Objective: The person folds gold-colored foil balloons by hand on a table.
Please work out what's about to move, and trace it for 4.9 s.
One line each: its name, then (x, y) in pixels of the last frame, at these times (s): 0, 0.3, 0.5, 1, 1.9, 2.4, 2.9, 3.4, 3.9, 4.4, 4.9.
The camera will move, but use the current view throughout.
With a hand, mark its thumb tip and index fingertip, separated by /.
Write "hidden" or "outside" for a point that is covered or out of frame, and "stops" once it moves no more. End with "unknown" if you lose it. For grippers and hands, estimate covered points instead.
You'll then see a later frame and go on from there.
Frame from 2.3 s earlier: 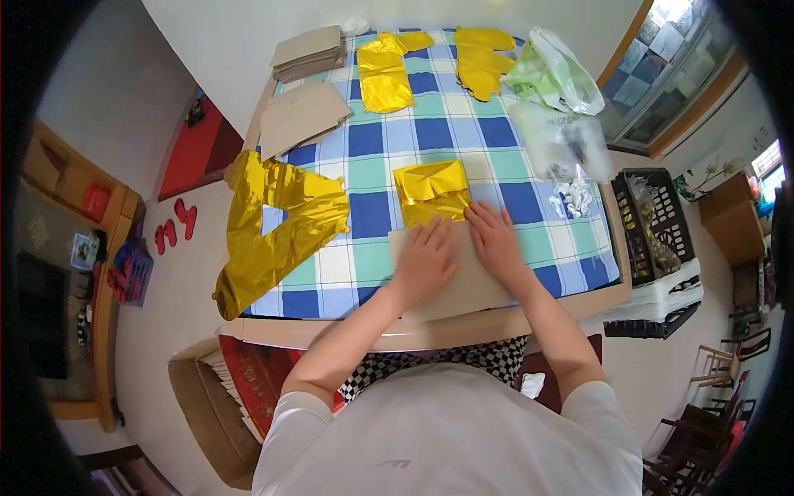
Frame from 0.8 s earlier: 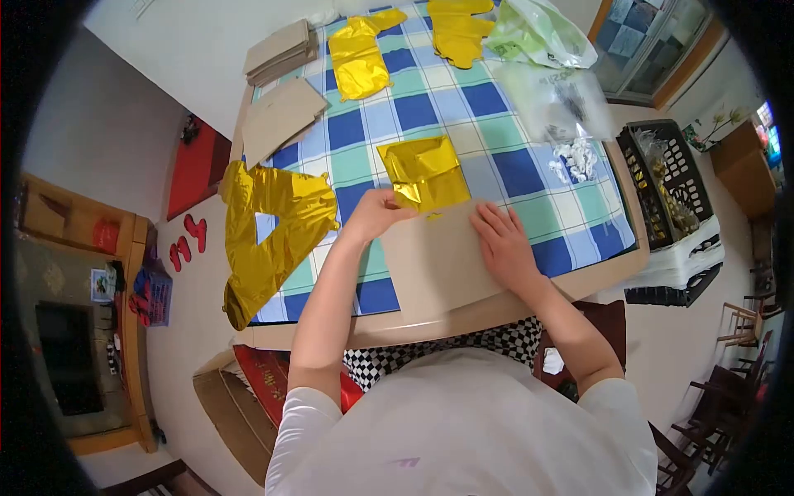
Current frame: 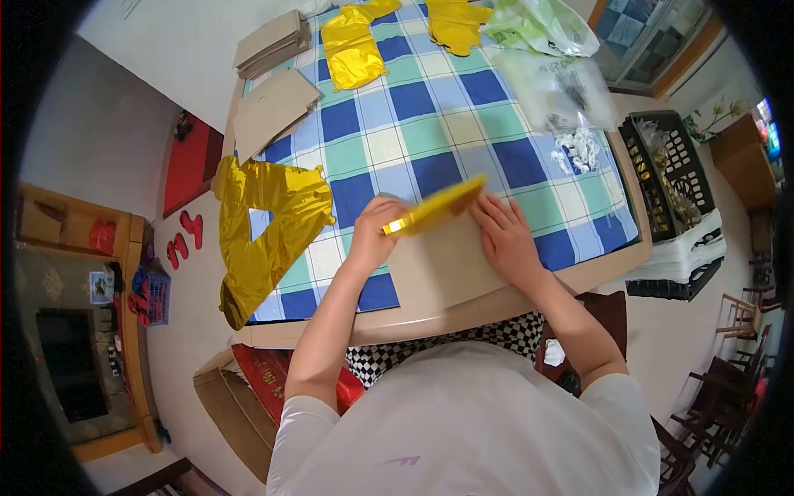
folded gold foil balloon: (434, 207) (453, 237) (458, 240) (450, 240) (447, 233) (444, 241) stops
brown cardboard backing card: (447, 254) (447, 254) (447, 254) (447, 254) (447, 254) (447, 254) (447, 254) (447, 254) (447, 254) (451, 256) (544, 154)
left hand: (397, 221)/(407, 215) (402, 202)/(416, 192) (460, 240)/(464, 205) (463, 258)/(471, 226) (471, 267)/(470, 247) (483, 255)/(484, 217) (487, 282)/(485, 242) (445, 256)/(433, 220) (425, 261)/(398, 221) unknown
right hand: (486, 234)/(477, 209) (483, 240)/(477, 207) (489, 236)/(480, 207) (501, 220)/(485, 196) (499, 219)/(485, 195) (498, 221)/(485, 196) (481, 219)/(471, 193) (471, 224)/(457, 201) (479, 224)/(462, 199) (502, 231)/(510, 231) (597, 178)/(597, 186)

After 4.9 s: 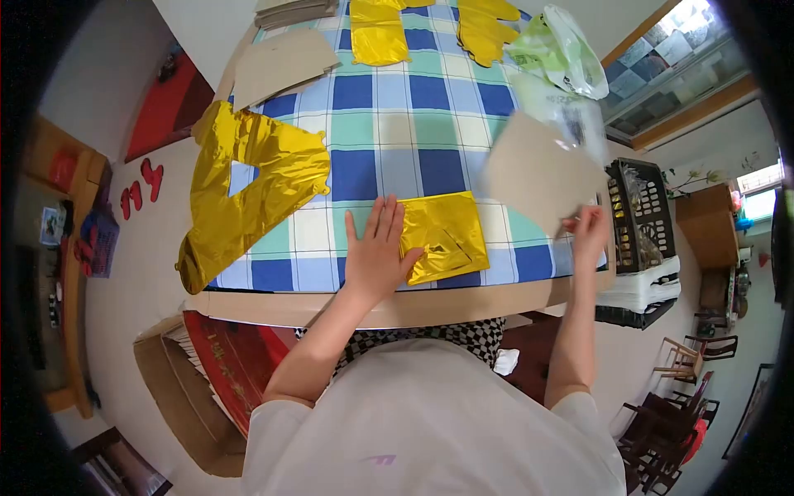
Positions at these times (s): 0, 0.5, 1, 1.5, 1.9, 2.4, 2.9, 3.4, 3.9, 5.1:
folded gold foil balloon: (438, 237) (438, 238) (440, 206) (444, 228) (444, 228) (444, 228) (444, 228) (444, 228) (447, 232) (441, 231)
brown cardboard backing card: (542, 174) (437, 196) (437, 202) (442, 230) stops
right hand: (585, 206)/(582, 212) (442, 247)/(435, 215) (475, 181)/(482, 156) (462, 209)/(458, 181) (457, 213)/(457, 184) (456, 218)/(461, 187) (458, 219)/(464, 188) (503, 220)/(503, 208) (476, 212)/(476, 189) (451, 211)/(450, 187)

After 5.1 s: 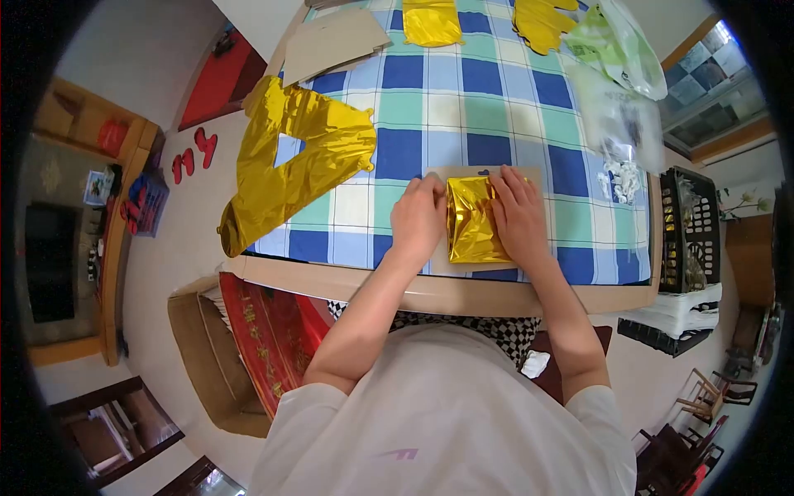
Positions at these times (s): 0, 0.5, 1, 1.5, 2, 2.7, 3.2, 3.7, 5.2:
left hand: (443, 198)/(438, 192) (445, 190)/(445, 192) (445, 186)/(445, 191) (454, 216)/(447, 217) (453, 209)/(452, 214) (450, 190)/(442, 197) (444, 176)/(441, 181) (443, 179)/(445, 176) (455, 227)/(433, 182)
right hand: (495, 201)/(496, 175) (494, 201)/(495, 176) (488, 205)/(491, 176) (482, 211)/(488, 176) (481, 210)/(489, 177) (481, 209)/(489, 176) (482, 209)/(488, 176) (482, 209)/(488, 176) (498, 204)/(504, 171)

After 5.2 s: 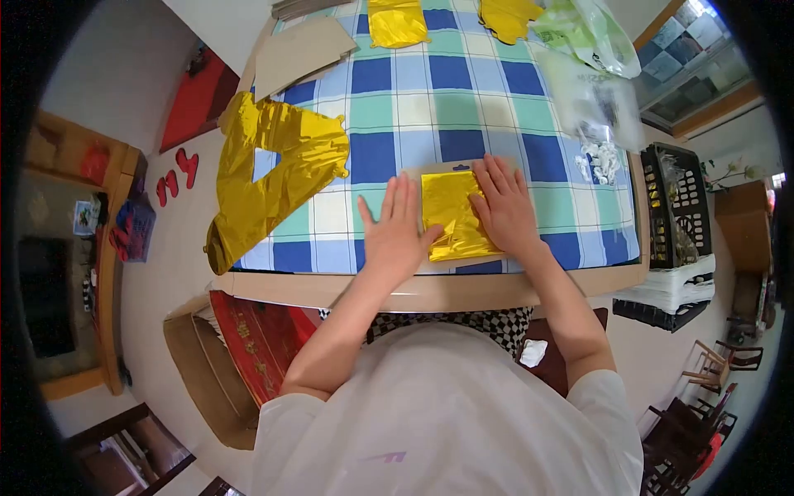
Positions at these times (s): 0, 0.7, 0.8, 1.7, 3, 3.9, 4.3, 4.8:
left hand: (434, 225)/(408, 183) (470, 212)/(457, 173) (471, 211)/(458, 171) (494, 217)/(496, 177) (496, 220)/(495, 176) (500, 221)/(494, 175) stops
right hand: (475, 198)/(478, 164) (518, 190)/(525, 159) (510, 205)/(512, 172) (587, 161)/(590, 157) (567, 155)/(563, 154) (518, 225)/(512, 220) (514, 241)/(506, 205) (580, 132)/(586, 127)

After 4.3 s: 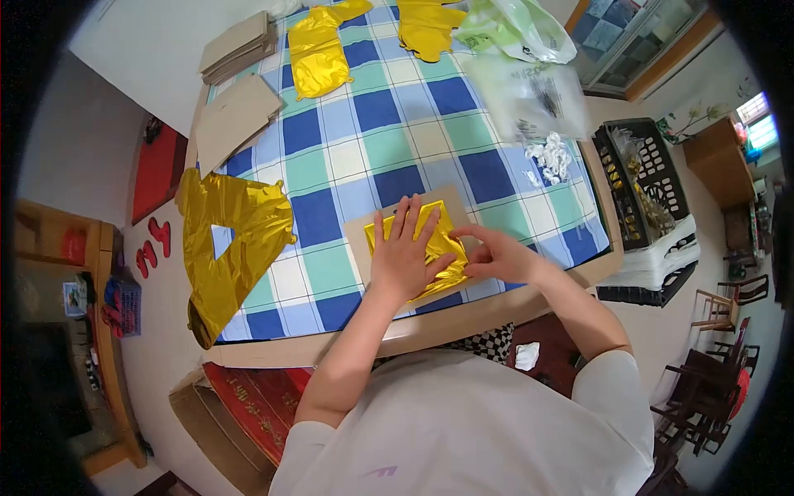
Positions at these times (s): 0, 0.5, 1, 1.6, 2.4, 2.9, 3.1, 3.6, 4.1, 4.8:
clear plastic packaging bag: hidden (538, 104) (522, 93) (374, 149) stops
left hand: (451, 255)/(434, 208) (451, 257)/(435, 209) (368, 225)/(363, 195) (382, 195)/(378, 171) (381, 196)/(378, 171) (381, 198)/(378, 172) (393, 205)/(389, 175) (446, 269)/(452, 236) (448, 274)/(452, 235) (445, 275)/(445, 226)
right hand: (467, 270)/(452, 236) (518, 140)/(524, 131) (510, 91)/(509, 89) (469, 194)/(476, 198) (516, 157)/(520, 153) (432, 263)/(423, 232) (438, 259)/(428, 231) (508, 208)/(501, 197) (530, 163)/(534, 151) (467, 235)/(459, 226)

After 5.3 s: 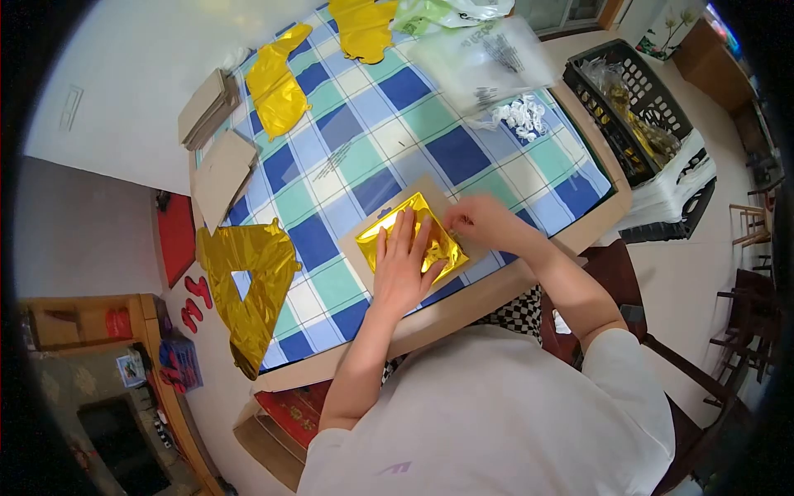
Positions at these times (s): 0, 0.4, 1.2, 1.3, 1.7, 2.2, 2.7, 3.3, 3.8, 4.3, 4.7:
left hand: (440, 263)/(424, 217) (443, 261)/(426, 218) (441, 262)/(428, 218) (440, 263)/(427, 218) (442, 262)/(432, 220) (445, 262)/(440, 226) (446, 262)/(440, 227) (446, 266)/(434, 226) (446, 265)/(434, 224) (444, 267)/(436, 229) (444, 265)/(440, 230)
right hand: (452, 223)/(445, 222) (451, 241)/(449, 237) (457, 239)/(441, 218) (468, 227)/(451, 208) (485, 242)/(455, 236) (483, 244)/(459, 245) (496, 249)/(468, 252) (485, 256)/(464, 260) (493, 235)/(460, 237) (484, 245)/(460, 248) (480, 247)/(459, 250)

